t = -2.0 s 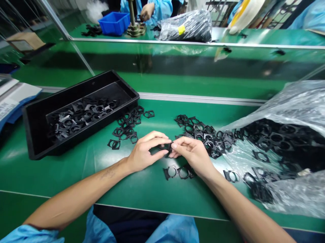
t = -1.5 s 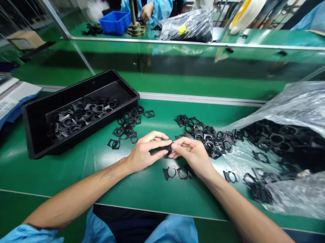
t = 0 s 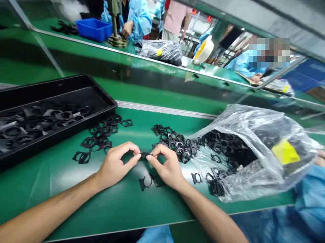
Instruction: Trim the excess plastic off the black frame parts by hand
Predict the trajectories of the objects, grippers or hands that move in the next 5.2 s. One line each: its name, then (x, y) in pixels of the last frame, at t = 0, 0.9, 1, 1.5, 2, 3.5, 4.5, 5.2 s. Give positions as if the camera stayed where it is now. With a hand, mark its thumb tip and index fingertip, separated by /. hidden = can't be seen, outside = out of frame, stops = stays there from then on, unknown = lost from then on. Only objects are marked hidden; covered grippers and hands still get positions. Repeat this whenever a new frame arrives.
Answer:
left hand: (139, 153)/(139, 154) (138, 151)/(144, 150) (138, 149)/(143, 148) (139, 150)/(140, 151) (141, 150)/(141, 149) (143, 162)/(141, 156) (144, 149)/(144, 149) (145, 157)/(145, 153)
right hand: (147, 153)/(154, 160) (147, 151)/(147, 149) (145, 155)/(145, 153) (150, 150)/(147, 152) (148, 150)/(146, 152) (142, 152)/(147, 153) (146, 149)/(151, 155) (148, 152)/(148, 157)

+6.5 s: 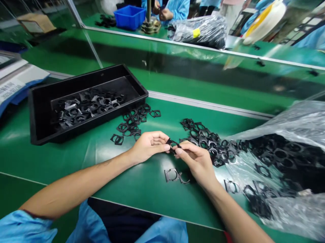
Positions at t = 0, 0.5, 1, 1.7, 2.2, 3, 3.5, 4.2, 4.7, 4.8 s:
black plastic frame part: (173, 146) (172, 146) (173, 148) (173, 149) (173, 148) (172, 148) (174, 154) stops
left hand: (173, 148)/(169, 143) (173, 146)/(170, 144) (173, 147)/(171, 147) (173, 154)/(170, 150) (174, 149)/(171, 146) (172, 148)/(170, 144) (172, 151)/(170, 151) (173, 155)/(171, 154) (172, 153)/(169, 151) (172, 152)/(169, 150)
right hand: (174, 147)/(174, 153) (174, 147)/(173, 155) (175, 147)/(175, 155) (173, 148)/(175, 159) (176, 146)/(173, 145) (173, 148)/(175, 146) (175, 151)/(175, 155) (175, 156)/(174, 153) stops

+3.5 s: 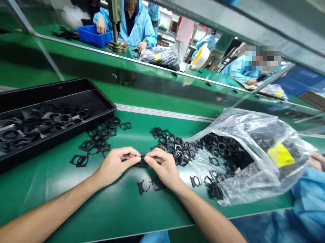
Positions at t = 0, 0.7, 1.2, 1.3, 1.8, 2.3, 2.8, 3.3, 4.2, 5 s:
black plastic frame part: (143, 160) (142, 161) (142, 160) (141, 160) (142, 159) (142, 159) (141, 158) (122, 125) hidden hidden
black plastic frame part: hidden hidden hidden hidden hidden hidden hidden hidden (161, 148) (143, 153)
left hand: (141, 157)/(140, 158) (141, 161)/(140, 161) (141, 159)/(139, 158) (140, 159)/(139, 157) (141, 159)/(139, 158) (141, 157)/(140, 157) (140, 156)/(139, 156) (116, 126)/(122, 124) (125, 133)/(127, 133) (141, 160)/(142, 154)
right hand: (143, 156)/(144, 161) (142, 161)/(142, 159) (143, 159)/(142, 157) (142, 160)/(143, 157) (143, 159)/(143, 158) (143, 159)/(142, 157) (143, 156)/(141, 157) (153, 144)/(150, 144) (153, 145)/(152, 146) (144, 151)/(146, 147)

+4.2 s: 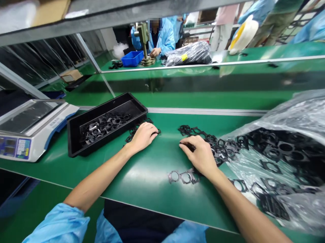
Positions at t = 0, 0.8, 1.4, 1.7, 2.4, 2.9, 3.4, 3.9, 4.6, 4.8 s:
black plastic frame part: (189, 146) (171, 149) (172, 152) (170, 154) (169, 154) (170, 146) (166, 150) (167, 152) stops
left hand: (156, 133)/(157, 133) (169, 155)/(170, 149) (168, 155)/(171, 152) (169, 156)/(171, 146) (165, 149)/(163, 151) (164, 145)/(164, 146) (164, 146)/(165, 148) (164, 147)/(164, 149) (164, 151)/(166, 151) (165, 152)/(165, 150)
right hand: (181, 143)/(180, 144) (171, 146)/(174, 144) (175, 151)/(172, 151) (174, 151)/(173, 157) (174, 155)/(173, 159) (173, 146)/(176, 150) (165, 151)/(170, 153) (166, 153)/(170, 155) (168, 155)/(172, 161) (169, 154)/(172, 160)

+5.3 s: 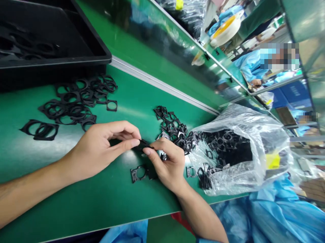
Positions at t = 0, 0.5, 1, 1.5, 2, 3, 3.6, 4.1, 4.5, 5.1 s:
left hand: (140, 139)/(138, 139) (140, 140)/(139, 140) (140, 141)/(142, 143) (143, 140)/(141, 142) (137, 138)/(142, 140) (136, 135)/(142, 135) (137, 137)/(141, 140) (140, 138)/(139, 139) (146, 142)/(140, 136) (146, 149)/(142, 142)
right hand: (144, 148)/(147, 154) (144, 145)/(147, 153) (142, 147)/(145, 154) (146, 145)/(149, 152) (146, 146)/(149, 152) (154, 138)/(150, 133) (153, 142)/(149, 145) (147, 143)/(147, 142) (145, 148)/(148, 143) (146, 144)/(151, 146)

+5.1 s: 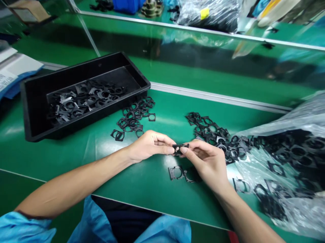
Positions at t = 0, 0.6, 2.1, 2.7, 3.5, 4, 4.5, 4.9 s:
left hand: (179, 152)/(176, 147) (180, 146)/(171, 144) (178, 147)/(172, 140) (177, 149)/(176, 143) (175, 155)/(174, 151) (179, 148)/(172, 146) (178, 151)/(173, 146) (179, 151)/(175, 148)
right hand: (179, 147)/(183, 150) (181, 144)/(179, 144) (179, 144)/(176, 150) (180, 148)/(179, 155) (177, 149)/(177, 150) (181, 145)/(181, 145) (180, 148)/(182, 146) (183, 152)/(183, 151)

